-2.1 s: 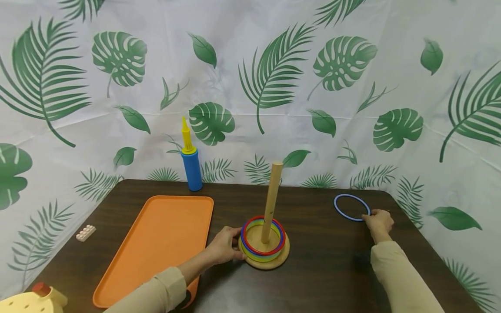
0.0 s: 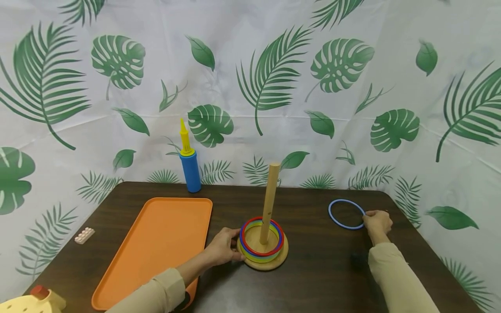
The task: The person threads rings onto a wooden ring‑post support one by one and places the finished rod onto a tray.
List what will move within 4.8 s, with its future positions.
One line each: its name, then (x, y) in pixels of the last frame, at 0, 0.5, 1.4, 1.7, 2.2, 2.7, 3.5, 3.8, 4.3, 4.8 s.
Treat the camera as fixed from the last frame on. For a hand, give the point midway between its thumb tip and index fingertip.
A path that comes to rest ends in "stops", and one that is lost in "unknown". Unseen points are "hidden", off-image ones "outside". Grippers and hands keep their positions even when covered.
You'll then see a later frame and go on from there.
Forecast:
light blue ring: (347, 214) (347, 214) (333, 191) (327, 182) (310, 172) (291, 172) (273, 191) (271, 208) (265, 224) (263, 230)
right hand: (370, 217) (368, 218) (349, 192) (343, 182) (324, 169) (304, 166) (289, 182) (286, 195) (280, 211) (278, 216)

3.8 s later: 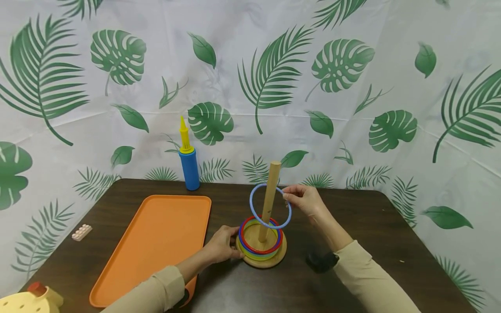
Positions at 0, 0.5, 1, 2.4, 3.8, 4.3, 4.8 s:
light blue ring: (271, 206) (265, 222) (262, 228) (260, 232) stops
left hand: (245, 243) (245, 243) (245, 243) (245, 243) (245, 243) (231, 231) (195, 205)
right hand: (286, 194) (279, 209) (277, 215) (275, 218) (278, 212) (273, 210) (268, 213)

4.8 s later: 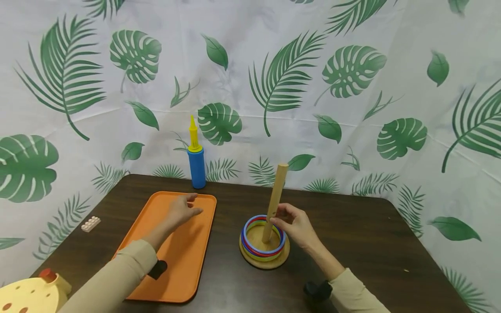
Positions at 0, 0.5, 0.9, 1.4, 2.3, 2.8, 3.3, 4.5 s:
light blue ring: (264, 235) (264, 235) (264, 235) (269, 232) (283, 219) (282, 218) (279, 218) hidden
wooden ring post with stacked colored rings: (268, 229) (268, 229) (268, 229) (273, 228) (288, 214) (287, 213) (283, 213) hidden
orange plastic tray: (164, 242) (164, 242) (164, 242) (165, 241) (217, 245) (255, 241) (268, 241) hidden
left hand: (202, 203) (160, 199) (147, 207) (143, 214) (191, 219) (224, 215) (237, 214) unknown
right hand: (274, 215) (273, 215) (273, 215) (281, 214) (296, 200) (295, 198) (289, 199) unknown

